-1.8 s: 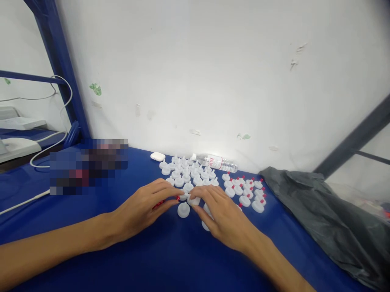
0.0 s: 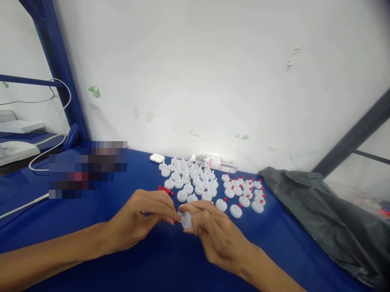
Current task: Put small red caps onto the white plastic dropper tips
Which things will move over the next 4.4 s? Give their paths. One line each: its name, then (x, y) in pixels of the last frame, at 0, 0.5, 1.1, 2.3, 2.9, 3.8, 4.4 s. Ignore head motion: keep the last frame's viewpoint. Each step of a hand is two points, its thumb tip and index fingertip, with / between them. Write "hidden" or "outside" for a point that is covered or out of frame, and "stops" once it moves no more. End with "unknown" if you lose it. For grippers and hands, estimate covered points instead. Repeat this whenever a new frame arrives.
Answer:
white plastic dropper tip: (186, 220) (211, 185) (230, 182) hidden hidden hidden hidden
white plastic dropper tip: hidden hidden hidden (214, 183) (189, 207) (182, 210) (220, 173)
small red cap: (179, 217) (203, 181) (225, 177) hidden hidden hidden hidden
small red cap: hidden hidden hidden hidden hidden (175, 209) (221, 166)
left hand: (171, 207)/(184, 227) (171, 194)/(178, 195) (169, 200)/(174, 202) (176, 202)/(179, 203) (174, 204)/(182, 206) (173, 208)/(180, 220) (169, 199)/(176, 200)
right hand: (200, 227)/(184, 234) (211, 188)/(201, 182) (226, 180)/(225, 182) (215, 185)/(210, 184) (186, 216)/(180, 203) (188, 219)/(175, 222) (220, 180)/(212, 168)

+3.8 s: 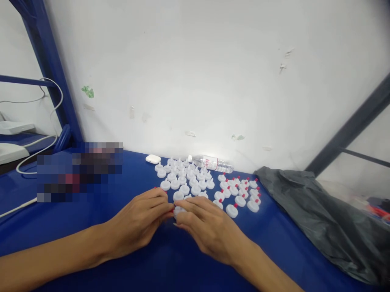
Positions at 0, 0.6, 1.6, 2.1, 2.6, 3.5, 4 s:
white plastic dropper tip: (179, 212) (218, 173) hidden hidden hidden hidden hidden
white plastic dropper tip: hidden hidden hidden hidden hidden (214, 180) (188, 205)
small red cap: (172, 211) (218, 167) hidden hidden hidden hidden hidden
left hand: (170, 210)/(177, 222) (166, 201)/(173, 202) (162, 201)/(172, 203) (162, 202)/(175, 207) (162, 205)/(177, 208) (165, 201)/(179, 202) (171, 203)/(179, 208)
right hand: (185, 221)/(171, 224) (217, 181)/(209, 169) (220, 182)/(215, 179) (218, 183)/(213, 188) (218, 182)/(219, 195) (211, 182)/(204, 180) (184, 210)/(178, 203)

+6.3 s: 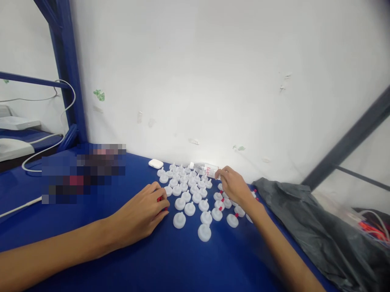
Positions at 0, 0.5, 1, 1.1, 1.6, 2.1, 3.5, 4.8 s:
white plastic dropper tip: hidden hidden (210, 183) (213, 181) (187, 204) (181, 200) (215, 172) hidden
small red cap: hidden hidden hidden hidden hidden (173, 197) (217, 165) hidden
left hand: (166, 208)/(167, 214) (163, 205)/(166, 214) (166, 203)/(178, 209) (168, 201)/(179, 207) (173, 194)/(172, 198) (175, 196)/(175, 199) (167, 200)/(178, 198) (163, 198)/(171, 205)
right hand: (223, 175)/(215, 179) (223, 184)/(213, 183) (211, 181)/(210, 187) (211, 181)/(210, 182) (185, 203)/(177, 202) (189, 206)/(174, 207) (219, 178)/(210, 168) (214, 178)/(211, 182)

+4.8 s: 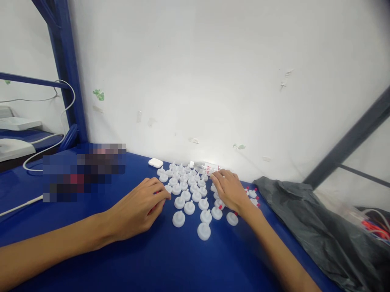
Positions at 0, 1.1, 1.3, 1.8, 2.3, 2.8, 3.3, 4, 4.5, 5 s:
white plastic dropper tip: hidden hidden hidden (203, 182) (182, 202) (182, 205) (183, 206) (181, 203) (178, 208) (181, 203)
left hand: (161, 197)/(170, 204) (162, 195)/(166, 201) (163, 202)/(163, 206) (161, 204)/(162, 212) (161, 202)/(166, 208) (168, 200)/(178, 196) (169, 199)/(178, 195) (170, 197)/(176, 195) (167, 204)/(162, 219) (169, 203)/(171, 213)
right hand: (214, 177)/(211, 181) (210, 176)/(205, 176) (209, 176)/(203, 177) (201, 182)/(196, 180) (180, 204)/(173, 197) (175, 209)/(173, 201) (176, 206)/(177, 204) (176, 209)/(178, 213) (171, 216)/(175, 221) (181, 202)/(171, 198)

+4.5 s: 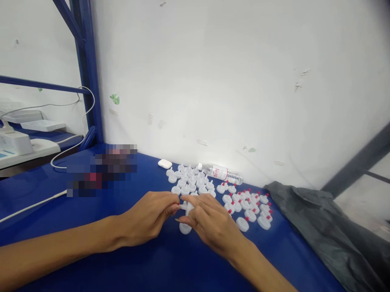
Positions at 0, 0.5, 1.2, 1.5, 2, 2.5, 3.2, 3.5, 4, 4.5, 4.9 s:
white plastic dropper tip: (188, 208) (191, 204) (234, 185) hidden hidden hidden hidden hidden hidden hidden hidden
white plastic dropper tip: (215, 220) (215, 220) (215, 220) (215, 220) (215, 220) (215, 220) (215, 216) (211, 205) (199, 217) (197, 211) (194, 213)
left hand: (177, 204)/(172, 218) (179, 203)/(181, 214) (174, 206)/(176, 210) (174, 207)/(177, 210) (171, 203)/(171, 207) (169, 201)/(170, 207) (178, 198)/(183, 202) (180, 200)/(187, 201) (184, 214)/(195, 216) (182, 202)/(190, 202) (177, 205)/(187, 214)
right hand: (181, 216)/(185, 222) (191, 203)/(182, 198) (232, 183)/(231, 184) (230, 186)/(229, 187) (232, 180)/(230, 181) (217, 183)/(219, 191) (215, 214)/(215, 218) (208, 206)/(207, 208) (186, 225)/(193, 214) (191, 216)/(189, 204) (193, 219)/(187, 214)

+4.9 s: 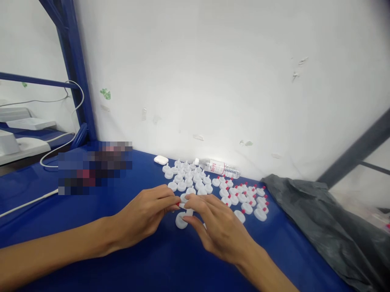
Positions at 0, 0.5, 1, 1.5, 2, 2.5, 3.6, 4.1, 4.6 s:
white plastic dropper tip: (188, 208) (184, 211) (183, 210) (197, 193) (237, 184) (235, 191) hidden hidden hidden
white plastic dropper tip: (207, 232) (207, 232) (207, 232) (207, 232) (207, 232) (207, 232) (207, 232) (203, 217) (194, 212)
small red cap: (178, 204) (175, 207) (173, 210) (190, 194) (219, 189) (239, 187) hidden hidden hidden
small red cap: hidden hidden hidden hidden hidden (168, 192) (169, 192) (173, 198) hidden
left hand: (171, 201)/(181, 210) (168, 204)/(173, 220) (169, 205)/(170, 222) (175, 197)/(177, 204) (165, 196)/(168, 198) (163, 194)/(164, 198) (162, 196)/(163, 203) (173, 198)/(173, 202) (177, 205)/(184, 205)
right hand: (187, 214)/(180, 209) (189, 214)/(174, 214) (188, 213)/(173, 213) (202, 197)/(189, 190) (235, 178)/(237, 181) (236, 193)/(239, 199) (213, 238)/(209, 221) (201, 227)/(199, 216) (191, 218)/(186, 207)

